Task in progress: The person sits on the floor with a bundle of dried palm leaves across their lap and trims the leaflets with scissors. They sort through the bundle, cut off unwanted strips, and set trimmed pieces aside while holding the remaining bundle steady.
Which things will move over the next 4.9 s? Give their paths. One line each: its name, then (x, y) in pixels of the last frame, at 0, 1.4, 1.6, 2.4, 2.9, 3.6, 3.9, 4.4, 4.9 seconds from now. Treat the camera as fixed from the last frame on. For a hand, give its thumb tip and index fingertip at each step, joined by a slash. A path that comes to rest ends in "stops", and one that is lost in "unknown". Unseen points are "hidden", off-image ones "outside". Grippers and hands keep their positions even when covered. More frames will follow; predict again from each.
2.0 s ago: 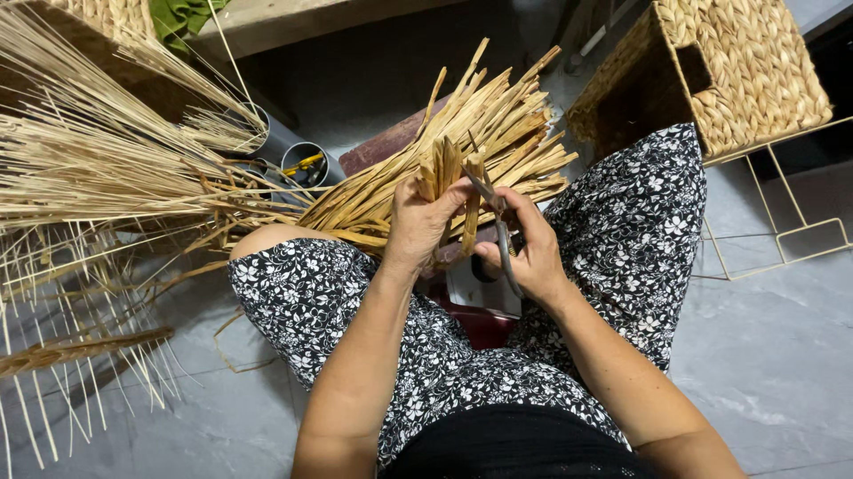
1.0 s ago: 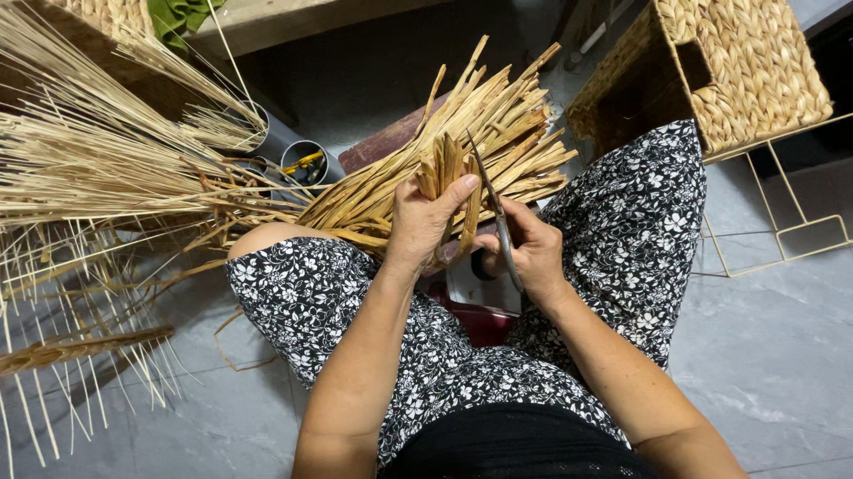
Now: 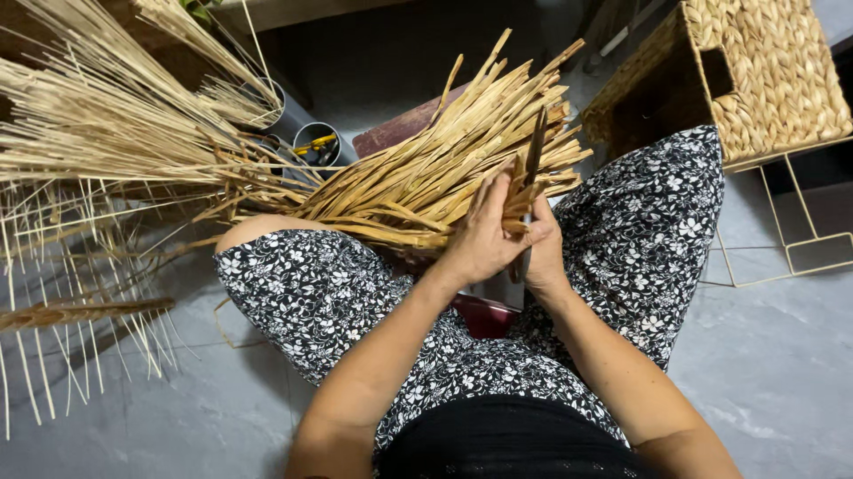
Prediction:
metal scissors: (529, 180) (759, 288) (770, 282) (753, 301) (788, 313) (748, 310) (533, 297) (523, 298) (553, 287)
bunch of long dried leaf strips: (514, 206) (458, 234) (469, 239) (486, 293) (492, 320) (500, 329) (494, 334) (494, 336) (502, 328)
left hand: (550, 230)/(511, 157) (245, 219)/(267, 201) (273, 222)/(294, 192) (347, 235)/(377, 217) (341, 272)/(381, 271) (386, 263)/(424, 263) (406, 268)/(443, 275) (435, 280)/(459, 273) (442, 286)/(457, 272)
right hand: (499, 217)/(513, 183) (798, 234)/(790, 244) (799, 246)/(793, 254) (750, 267)/(763, 250) (762, 283)/(757, 283) (706, 315)/(737, 277) (529, 356)/(529, 280) (524, 345)/(521, 287) (547, 348)/(546, 274)

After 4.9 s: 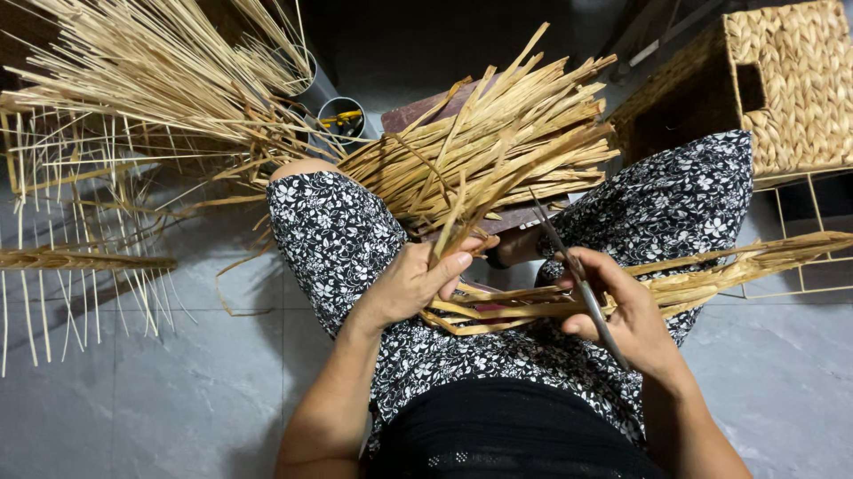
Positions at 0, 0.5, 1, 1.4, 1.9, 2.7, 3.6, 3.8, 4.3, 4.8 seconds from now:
metal scissors: (576, 270) (587, 276) (570, 300) (550, 293) (562, 282) (551, 279) (583, 275) (580, 294) (626, 294) outside
bunch of long dried leaf strips: (520, 306) (521, 306) (521, 308) (516, 308) (518, 307) (512, 310) (450, 283) (428, 277) (447, 245) outside
left hand: (465, 258)/(478, 248) (474, 269)/(486, 259) (477, 265)/(482, 265) (477, 268)/(486, 260) (462, 278)/(487, 275) (450, 270)/(478, 273) (297, 196)/(326, 201) (267, 181)/(298, 187) (222, 131)/(257, 144) outside
right hand: (565, 329)/(568, 258) (570, 318)/(575, 257) (568, 362)/(566, 288) (544, 339)/(554, 280) (563, 318)/(547, 284) (541, 319)/(533, 270) (568, 325)/(600, 262) (579, 348)/(600, 285) (634, 314)/(641, 278) outside

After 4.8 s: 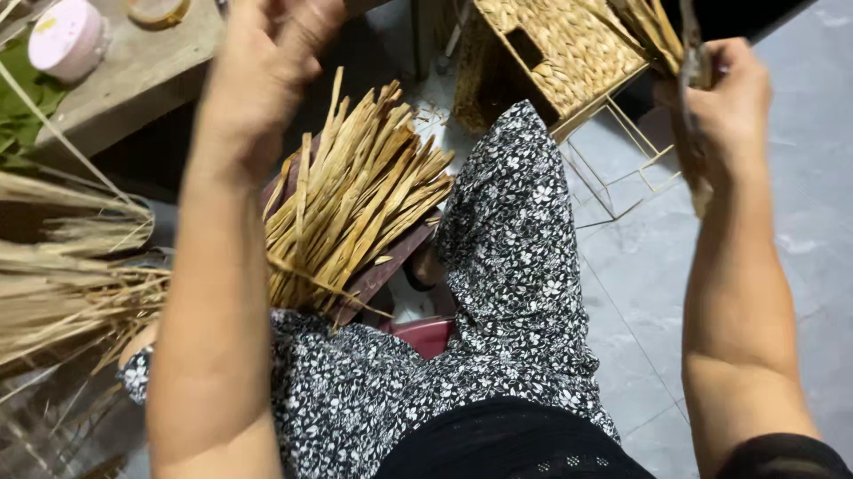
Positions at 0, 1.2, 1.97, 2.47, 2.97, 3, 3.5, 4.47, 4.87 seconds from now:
metal scissors: (693, 73) (629, 154) (409, 212) (491, 216) (699, 117) (700, 119) (672, 138) (454, 112) (443, 127)
bunch of long dried leaf strips: (653, 33) (611, 87) (600, 90) stops
single dried leaf strip: hidden hidden (398, 205) (369, 161) (644, 67) (651, 56) (621, 114) hidden hidden
small bunch of dried leaf strips: hidden hidden hidden hidden hidden hidden hidden (304, 258) (269, 269)
left hand: (312, 20)/outside (156, 152)/(153, 145) (334, 162)/(365, 182) (308, 114)/(316, 93) unknown
right hand: (657, 92)/(688, 63) (574, 91)/(581, 70) (416, 222)/(396, 205) (508, 237)/(492, 203) (668, 129)/(695, 103) (670, 131)/(696, 106) (654, 162)/(677, 147) (445, 135)/(442, 110) (435, 148)/(432, 128)

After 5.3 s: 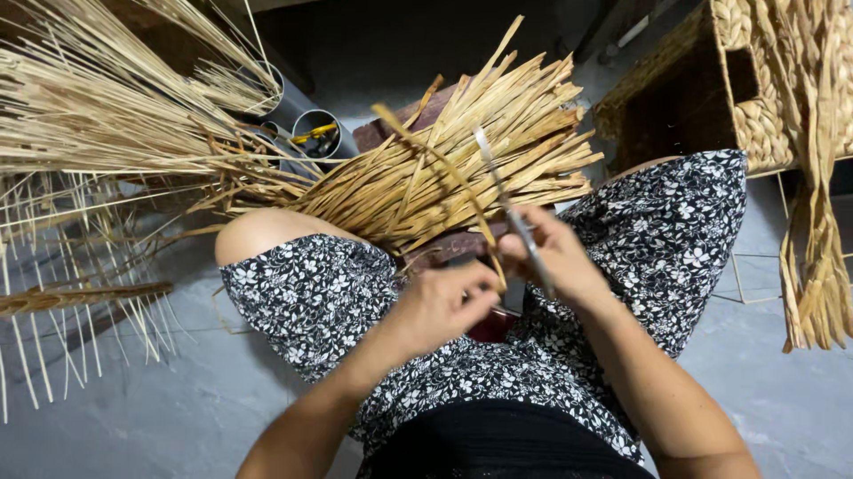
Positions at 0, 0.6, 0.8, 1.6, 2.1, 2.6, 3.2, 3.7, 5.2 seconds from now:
metal scissors: (517, 226) (488, 329) (493, 335) (520, 264) (514, 269) (529, 258) (546, 213) (534, 216) (532, 219)
small bunch of dried leaf strips: (469, 200) (447, 222) (431, 211) (480, 284) (491, 281) (485, 276) (383, 168) (413, 142) (447, 197)
left hand: (492, 294)/(491, 286) (419, 194)/(438, 186) (406, 158)/(425, 150) (466, 242)/(473, 230) (482, 260)/(488, 251) (477, 239)/(482, 236) (399, 113)/(391, 116) (434, 117)/(429, 122) (458, 149)/(469, 153)
right hand: (503, 241)/(500, 222) (493, 342)/(480, 322) (495, 353)/(485, 334) (498, 320)/(522, 246) (490, 319)/(516, 252) (509, 296)/(523, 249) (530, 231)/(528, 218) (518, 237)/(520, 215) (509, 251)/(528, 210)

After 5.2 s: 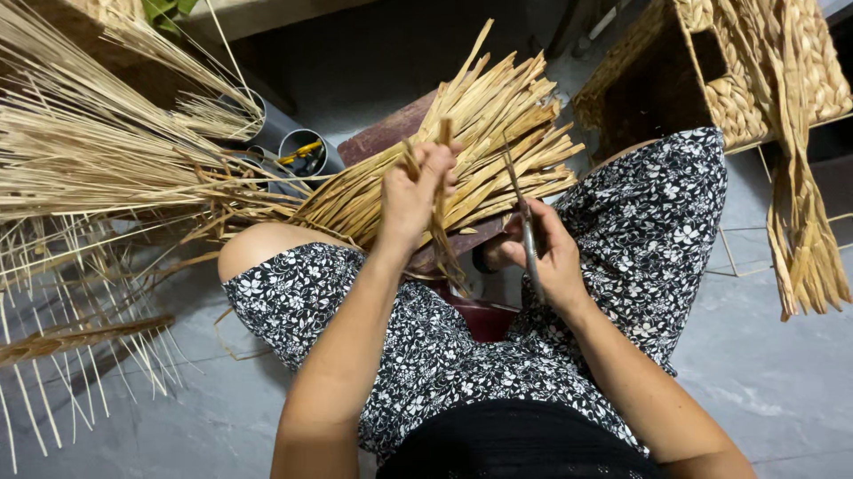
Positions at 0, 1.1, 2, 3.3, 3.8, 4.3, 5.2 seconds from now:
metal scissors: (524, 213) (512, 209) (488, 214) (528, 197) (566, 179) (566, 164) (497, 204)
small bunch of dried leaf strips: (437, 200) (479, 223) (461, 216) (432, 182) (463, 200) (450, 204) (428, 203)
left hand: (443, 151)/(454, 154) (495, 197)/(492, 192) (434, 164)/(475, 155) (454, 177)/(446, 177) (499, 219)/(501, 205) (478, 200)/(481, 188) (459, 192)/(458, 188)
right hand: (504, 246)/(519, 204) (492, 240)/(510, 203) (466, 249)/(479, 211) (507, 215)/(517, 191) (529, 196)/(549, 164) (523, 194)/(540, 157) (469, 247)/(499, 191)

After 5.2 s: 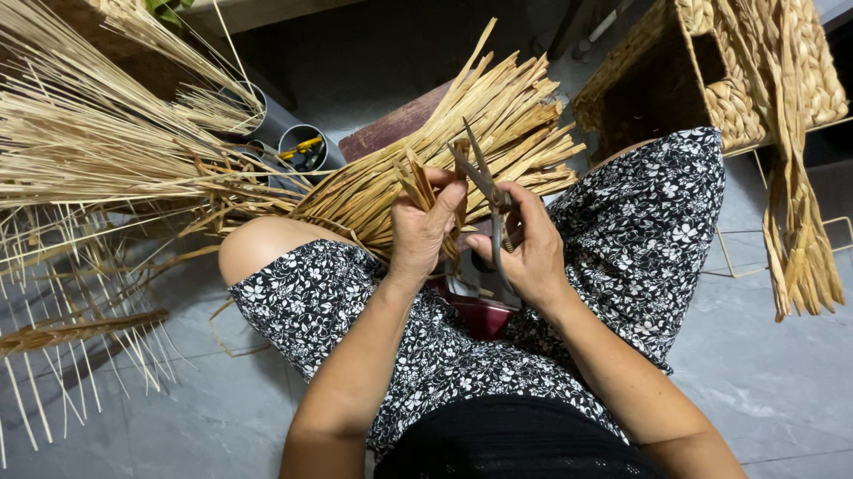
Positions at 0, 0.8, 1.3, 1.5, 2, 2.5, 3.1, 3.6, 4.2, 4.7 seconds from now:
metal scissors: (497, 200) (496, 202) (530, 189) (532, 188) (521, 183) (561, 171) (579, 151) (528, 165) (504, 199) (491, 202)
small bunch of dried leaf strips: (429, 197) (442, 200) (425, 177) (394, 156) (408, 169) (434, 158) (430, 200) (473, 187) (432, 183) (438, 185)
left hand: (460, 186)/(459, 182) (477, 195)/(473, 197) (436, 160)/(442, 163) (403, 109)/(409, 120) (424, 128)/(414, 126) (457, 157)/(446, 143) (448, 203)/(442, 189) (499, 194)/(492, 180) (455, 169)/(457, 163) (468, 181)/(455, 167)
right hand: (469, 241)/(500, 186) (468, 238)/(499, 192) (503, 219)/(515, 193) (507, 208)/(518, 187) (501, 198)/(509, 186) (530, 181)/(544, 159) (539, 170)/(552, 143) (497, 198)/(507, 165) (484, 227)/(498, 184) (476, 237)/(488, 197)

